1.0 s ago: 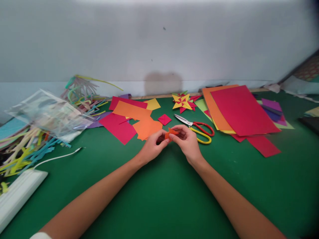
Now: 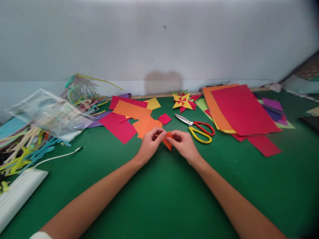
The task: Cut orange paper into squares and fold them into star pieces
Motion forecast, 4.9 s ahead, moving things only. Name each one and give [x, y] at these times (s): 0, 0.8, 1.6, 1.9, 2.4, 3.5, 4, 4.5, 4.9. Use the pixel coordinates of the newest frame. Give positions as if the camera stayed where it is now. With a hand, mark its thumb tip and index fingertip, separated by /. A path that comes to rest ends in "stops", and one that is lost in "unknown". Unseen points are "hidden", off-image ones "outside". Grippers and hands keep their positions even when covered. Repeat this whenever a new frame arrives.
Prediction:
folded orange paper piece: [168, 141] [166, 134] [166, 134] [169, 136] [170, 132] [166, 141] [168, 138] [170, 136] [169, 134]
left hand: [166, 132]/[166, 135] [168, 134]/[166, 135] [163, 130]/[162, 133] [166, 136]/[166, 135] [170, 137]/[166, 137] [167, 134]/[166, 133] [166, 134]/[166, 132] [164, 132]/[167, 125] [166, 132]/[167, 127]
right hand: [166, 138]/[168, 140] [167, 136]/[167, 140] [168, 134]/[170, 140] [174, 129]/[170, 131] [175, 130]/[175, 128] [165, 138]/[166, 140] [176, 127]/[166, 132] [172, 134]/[172, 133] [172, 132]/[174, 132]

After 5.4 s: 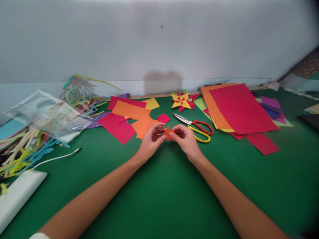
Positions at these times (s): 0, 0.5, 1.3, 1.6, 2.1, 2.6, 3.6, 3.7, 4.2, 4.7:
folded orange paper piece: [167, 134] [165, 140] [168, 135] [166, 136] [166, 137] [165, 136] [163, 134] stops
left hand: [167, 136]/[165, 126] [164, 133]/[163, 126] [166, 134]/[165, 133] [164, 133]/[162, 134] [164, 134]/[164, 135] [163, 133]/[162, 135] [160, 131]/[159, 133] stops
right hand: [169, 133]/[172, 134] [164, 138]/[166, 140] [169, 132]/[170, 132] [167, 136]/[168, 135] [165, 135]/[166, 136] [165, 137]/[164, 137] [164, 139]/[164, 141] [164, 139]/[165, 141] [163, 138]/[167, 143] [163, 138]/[168, 143]

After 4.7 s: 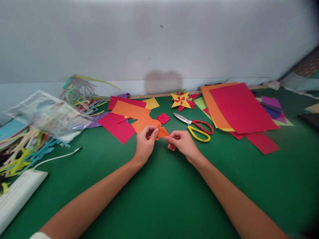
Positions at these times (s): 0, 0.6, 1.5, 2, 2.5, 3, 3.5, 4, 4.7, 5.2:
folded orange paper piece: [162, 133] [164, 129] [162, 135] [164, 135] [165, 135] [167, 128] [168, 134] [166, 136] [166, 139] [165, 142]
left hand: [159, 129]/[158, 132] [159, 129]/[157, 129] [159, 129]/[158, 130] [161, 131]/[161, 133] [163, 133]/[162, 132] [163, 131]/[162, 132] [155, 126]/[160, 132] [165, 133]/[162, 137] [162, 131]/[162, 135] [162, 132]/[160, 135]
right hand: [163, 137]/[168, 143] [171, 130]/[171, 131] [161, 142]/[161, 141] [160, 141]/[162, 143] [160, 140]/[160, 142] [166, 132]/[166, 137] [172, 133]/[164, 126] [166, 135]/[165, 135] [167, 135]/[165, 137] [163, 138]/[163, 138]

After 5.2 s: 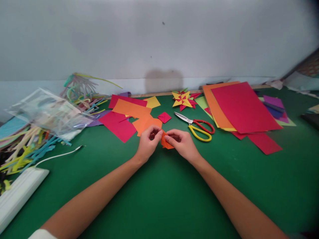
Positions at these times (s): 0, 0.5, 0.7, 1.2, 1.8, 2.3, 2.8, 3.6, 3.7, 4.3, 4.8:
folded orange paper piece: [166, 141] [163, 142] [162, 141] [165, 140] [175, 127] [177, 126] [179, 125] [179, 124] [179, 123] [174, 127] [171, 130]
folded red paper piece: [164, 118] [164, 118] [164, 118] [164, 118] [166, 117] [165, 126] [164, 126] [162, 128] stops
left hand: [163, 131]/[161, 134] [162, 130]/[161, 134] [161, 129]/[160, 132] [166, 133]/[164, 138] [165, 123]/[168, 116] [166, 132]/[164, 123] [162, 130]/[164, 117] [166, 134]/[166, 131] stops
right hand: [164, 137]/[164, 138] [161, 143]/[160, 140] [160, 143]/[160, 141] [163, 138]/[164, 141] [173, 128]/[174, 132] [179, 123]/[178, 126] [184, 123]/[181, 116] [182, 123]/[184, 122] [182, 123]/[186, 122] [179, 130]/[177, 129] [174, 134]/[172, 134]

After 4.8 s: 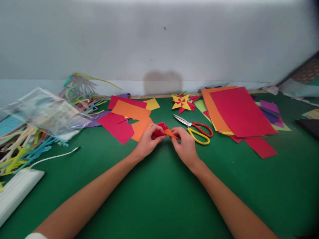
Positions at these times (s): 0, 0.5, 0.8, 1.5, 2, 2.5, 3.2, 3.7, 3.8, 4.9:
folded orange paper piece: [169, 133] [167, 124] [168, 128] [160, 128] [159, 128] [158, 129] [159, 127] [159, 126] [159, 126] [167, 128]
folded red paper piece: [160, 130] [154, 127] [160, 135] [168, 137] stops
left hand: [165, 136]/[163, 133] [160, 130]/[156, 125] [159, 133]/[160, 135] [165, 134]/[165, 128] [164, 133]/[160, 129] [165, 134]/[162, 119] [164, 133]/[160, 118] [164, 132]/[160, 119] [163, 133]/[160, 118] [164, 137]/[166, 123]
right hand: [173, 136]/[171, 137] [179, 134]/[177, 119] [171, 131]/[164, 137] [168, 138]/[163, 133] [168, 135]/[166, 132] [167, 137]/[163, 134] [168, 136]/[165, 130] [167, 138]/[165, 128] [168, 137]/[165, 128] [170, 138]/[169, 129]

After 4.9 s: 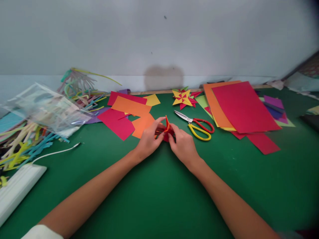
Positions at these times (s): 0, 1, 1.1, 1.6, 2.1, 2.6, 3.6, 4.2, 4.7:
folded red paper piece: [166, 134] [167, 133] [167, 133] [167, 133] [168, 135] [168, 133] [171, 132] [174, 130] [177, 128]
left hand: [165, 133]/[166, 118] [164, 133]/[167, 120] [165, 134]/[168, 120] [165, 133]/[166, 118] [165, 130]/[164, 116] [165, 130]/[161, 116] [167, 130]/[160, 111] [168, 131]/[168, 126] [165, 127]/[167, 126]
right hand: [170, 134]/[169, 125] [169, 135]/[170, 124] [170, 135]/[170, 124] [170, 135]/[170, 124] [169, 130]/[168, 128] [168, 133]/[167, 126] [176, 129]/[169, 124] [175, 126]/[177, 120] [178, 123]/[179, 121]

